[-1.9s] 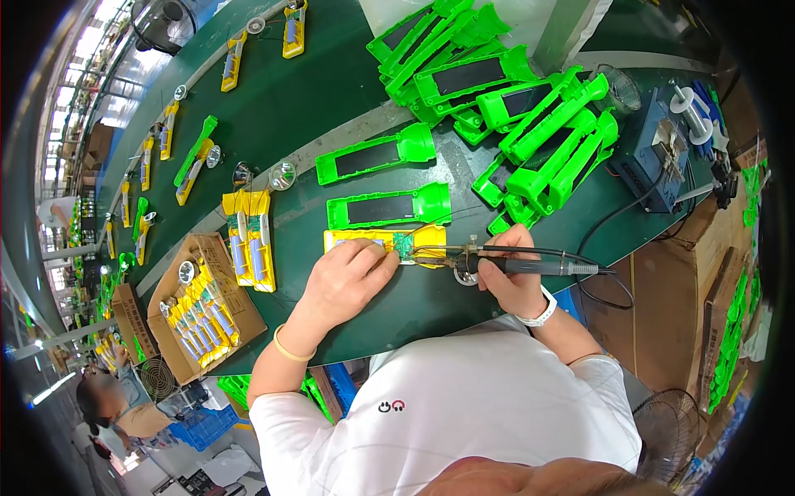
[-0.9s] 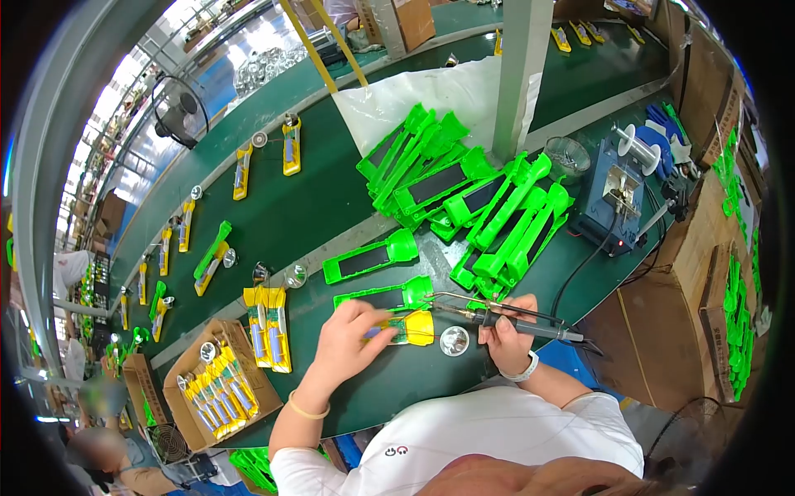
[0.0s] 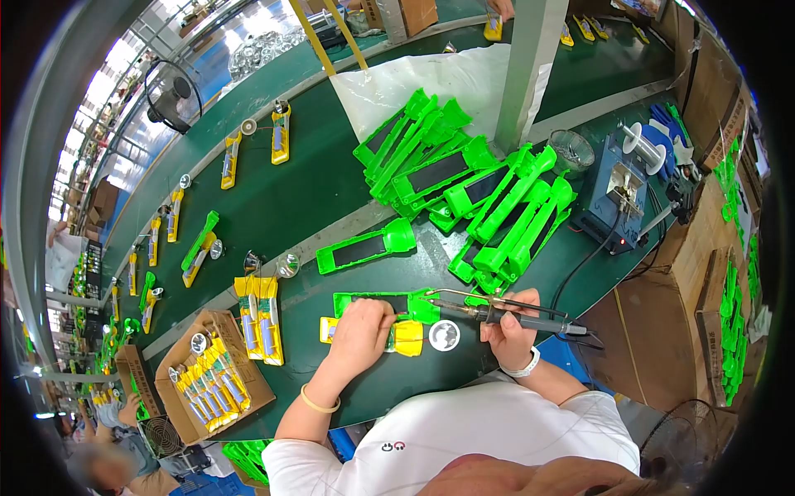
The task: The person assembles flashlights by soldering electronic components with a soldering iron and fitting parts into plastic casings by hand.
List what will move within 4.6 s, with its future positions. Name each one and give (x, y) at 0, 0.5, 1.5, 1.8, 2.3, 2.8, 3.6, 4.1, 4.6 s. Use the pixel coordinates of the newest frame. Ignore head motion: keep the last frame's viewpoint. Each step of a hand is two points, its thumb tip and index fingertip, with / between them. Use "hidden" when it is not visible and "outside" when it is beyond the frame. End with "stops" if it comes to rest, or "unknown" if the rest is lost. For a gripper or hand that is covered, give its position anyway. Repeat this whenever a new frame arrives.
soldering iron with solder feeder: (515, 320) (508, 318) (490, 318) (505, 318) (472, 305) (468, 302) (460, 320) (436, 320) (441, 313)
yellow flashlight body with battery and reflector: (388, 336) (388, 345) (388, 342) (389, 343) (382, 343) (367, 341) (374, 343) stops
left hand: (390, 317)/(385, 313) (393, 324)/(392, 322) (395, 325)/(396, 320) (395, 324)/(396, 320) (391, 327)/(396, 323) (395, 329)/(395, 323) (346, 323)/(345, 321) stops
right hand: (506, 315)/(512, 302) (483, 316)/(494, 304) (459, 322)/(473, 311) (482, 317)/(494, 304) (445, 304)/(456, 291) (445, 302)/(454, 289) (427, 322)/(440, 309) (402, 322)/(416, 313) (409, 314)/(424, 303)

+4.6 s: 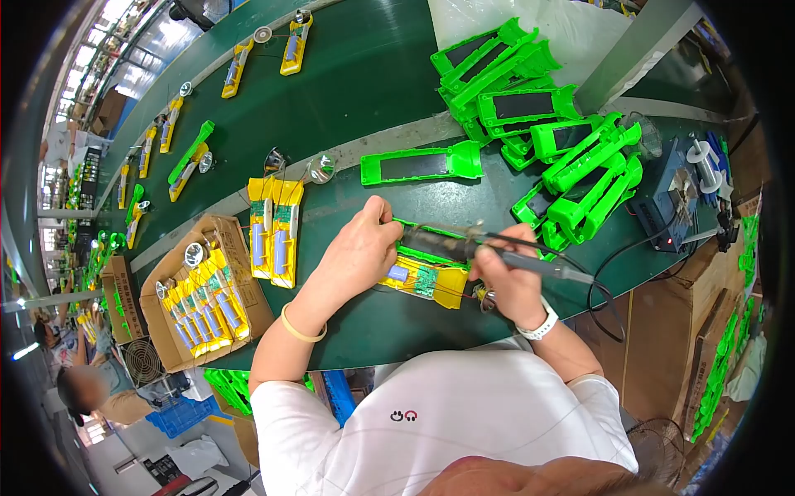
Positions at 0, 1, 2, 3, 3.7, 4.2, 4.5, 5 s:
soldering iron with solder feeder: (512, 259) (541, 226) (525, 245) (531, 253) (575, 261) (573, 274) (571, 261) (558, 267)
yellow flashlight body with battery and reflector: (412, 277) (414, 277) (340, 106) (305, 83) stops
green flashlight casing with solar panel: (435, 243) (444, 251) (339, 83) (316, 54) stops
green flashlight casing with solar panel: (420, 165) (443, 187) (446, 207) (446, 207) (446, 207) (424, 209) stops
yellow flashlight body with battery and reflector: (294, 46) (294, 46) (294, 46) (371, 221) (428, 263) (426, 249) stops
left hand: (386, 244)/(391, 239) (391, 247)/(397, 238) (325, 123)/(300, 103) (326, 246)/(340, 193) (400, 286)/(399, 250) (403, 272)/(405, 231) (392, 333)/(381, 307) (420, 248)/(410, 207)
right hand: (477, 252)/(494, 243) (523, 211)/(519, 194) (514, 245)/(509, 226) (510, 244)/(503, 229) (574, 269)/(561, 246) (576, 279)/(566, 256) (579, 263)/(568, 239) (549, 264)/(554, 243)

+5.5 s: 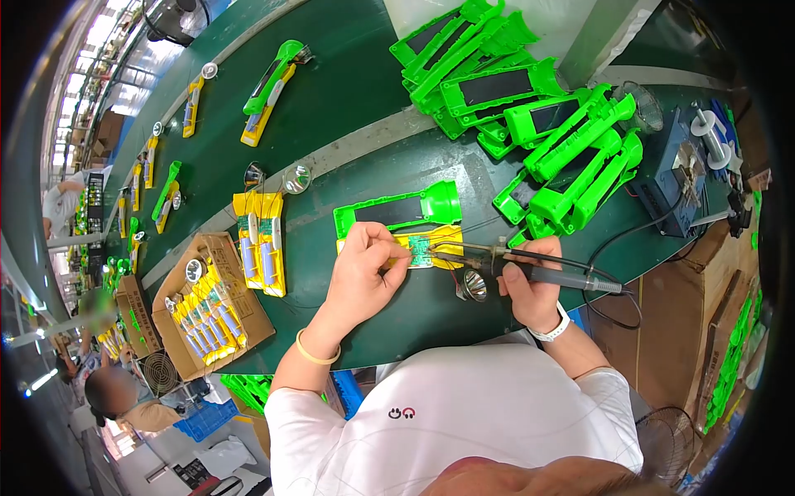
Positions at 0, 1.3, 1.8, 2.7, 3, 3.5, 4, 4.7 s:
soldering iron with solder feeder: (534, 272) (542, 273) (541, 265) (543, 270) (542, 269) (541, 267) (527, 276) (565, 278)
left hand: (406, 260)/(404, 254) (407, 262)/(403, 258) (407, 261)/(404, 256) (379, 291)/(385, 270) (393, 276)/(411, 264) (402, 266)/(412, 254) (399, 270)/(415, 259) (408, 267)/(407, 251)
right hand: (502, 268)/(522, 256) (504, 270)/(522, 255) (510, 270)/(520, 249) (509, 268)/(525, 251) (507, 273)/(517, 250) (512, 264)/(527, 246) (489, 280)/(510, 262) (548, 280)/(560, 252)

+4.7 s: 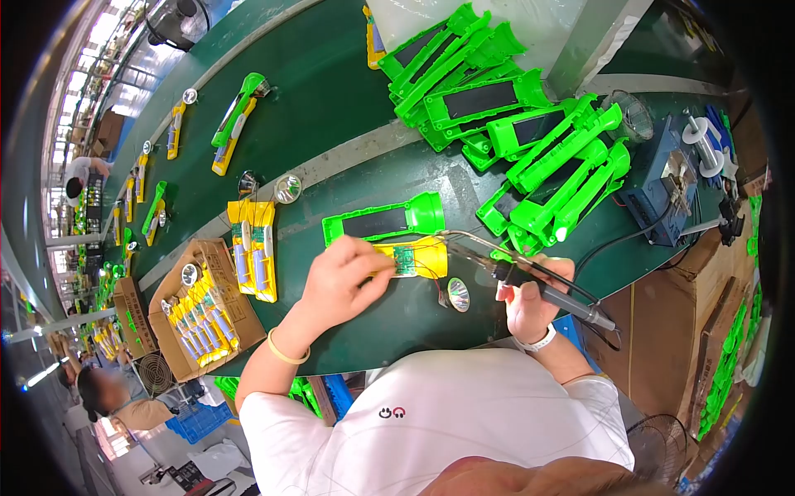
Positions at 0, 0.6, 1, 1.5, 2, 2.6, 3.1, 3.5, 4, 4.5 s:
soldering iron with solder feeder: (543, 290) (562, 278) (568, 281) (564, 282) (524, 279) (526, 278) (507, 267) (501, 266) (499, 270) (471, 280)
green flashlight casing with solar panel: (383, 221) (383, 221) (383, 221) (383, 221) (394, 237) (395, 237) (400, 255) (407, 263) (403, 270) (390, 261)
yellow flashlight body with battery and reflector: (393, 260) (393, 260) (391, 264) (381, 260) (368, 265) (367, 263) (372, 276) (375, 283) (384, 289) (384, 289)
left hand: (388, 278)/(387, 263) (436, 247)/(431, 238) (419, 266)/(424, 259) (414, 250)/(410, 244) (400, 248)/(399, 243) (400, 246)/(398, 242) (407, 263)/(405, 265) (412, 276)/(411, 273) (386, 311)/(379, 290) (346, 263)/(347, 256)
right hand: (525, 292)/(539, 264) (559, 275)/(560, 255) (556, 275)/(563, 253) (556, 277)/(560, 255) (484, 270)/(504, 259) (491, 269)/(507, 255) (456, 249)/(473, 232) (462, 258)/(477, 239) (461, 260)/(479, 243) (432, 278)/(445, 268)

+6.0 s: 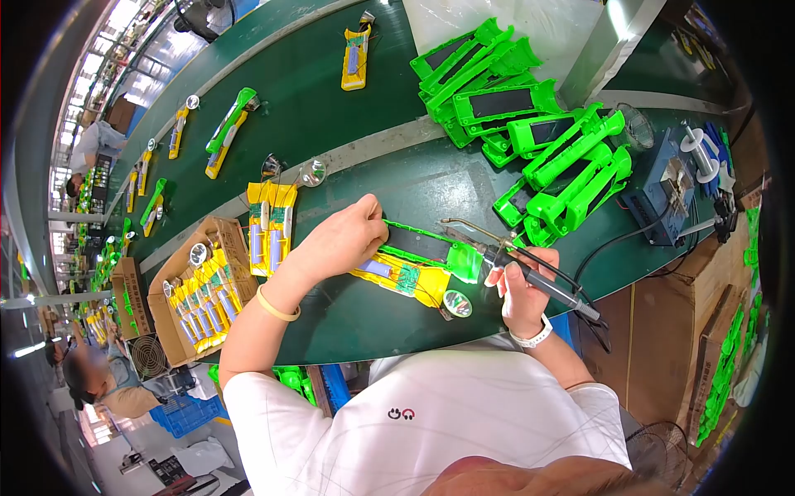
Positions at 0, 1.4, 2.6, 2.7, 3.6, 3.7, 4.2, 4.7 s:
soldering iron with solder feeder: (534, 277) (555, 273) (627, 289) (626, 286) (560, 277) (550, 269) (549, 261) (528, 261)
green flashlight casing with solar panel: (425, 248) (283, 80) (272, 96) stops
yellow flashlight body with battery and reflector: (397, 275) (274, 115) (267, 122) stops
yellow flashlight body with battery and reflector: (355, 60) (355, 60) (355, 60) (355, 60) (422, 239) (423, 237) (402, 239) (389, 242)
green flashlight casing with solar panel: (504, 103) (504, 103) (521, 96) (524, 87) (408, 200) (408, 200) (394, 202) (386, 206)
left hand: (379, 243)/(379, 240) (286, 107)/(268, 93) (495, 93)/(492, 87) (485, 91)/(481, 85) (380, 262)/(383, 229) (412, 271)/(418, 246) (394, 257)/(393, 216) (391, 273)/(399, 262)
right hand: (506, 269)/(522, 253) (548, 272)/(555, 255) (624, 278)/(632, 269) (629, 280)/(635, 270) (551, 272)/(561, 254) (539, 263)/(548, 245) (530, 252)/(542, 238) (508, 256)/(516, 242)

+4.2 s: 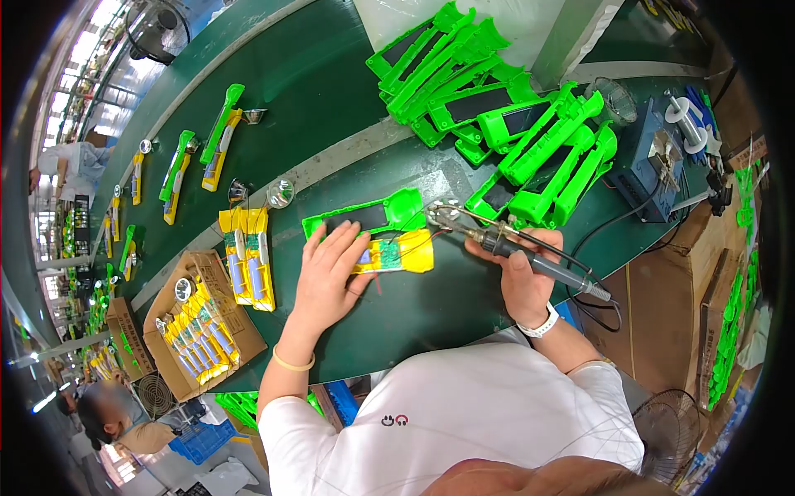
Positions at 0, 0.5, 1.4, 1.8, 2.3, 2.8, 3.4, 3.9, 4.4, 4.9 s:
soldering iron with solder feeder: (537, 262) (514, 266) (497, 271) (487, 275) (493, 273) (493, 273) (499, 273) (494, 276) (499, 275) (538, 268)
left hand: (374, 273)/(366, 232) (373, 291)/(378, 280) (371, 269)/(369, 263) (370, 271)/(368, 263) (368, 272)/(368, 265) (369, 271)/(368, 263) (364, 282)/(366, 270) (361, 283)/(375, 271) (360, 284)/(375, 272) (399, 236)/(394, 230)
right hand: (515, 255)/(528, 236) (492, 264)/(500, 246) (466, 267)/(483, 253) (450, 275)/(463, 263) (462, 271)/(477, 257) (463, 271)/(481, 257) (468, 269)/(485, 255) (461, 274)/(478, 261) (468, 271)/(485, 258) (525, 257)/(533, 242)

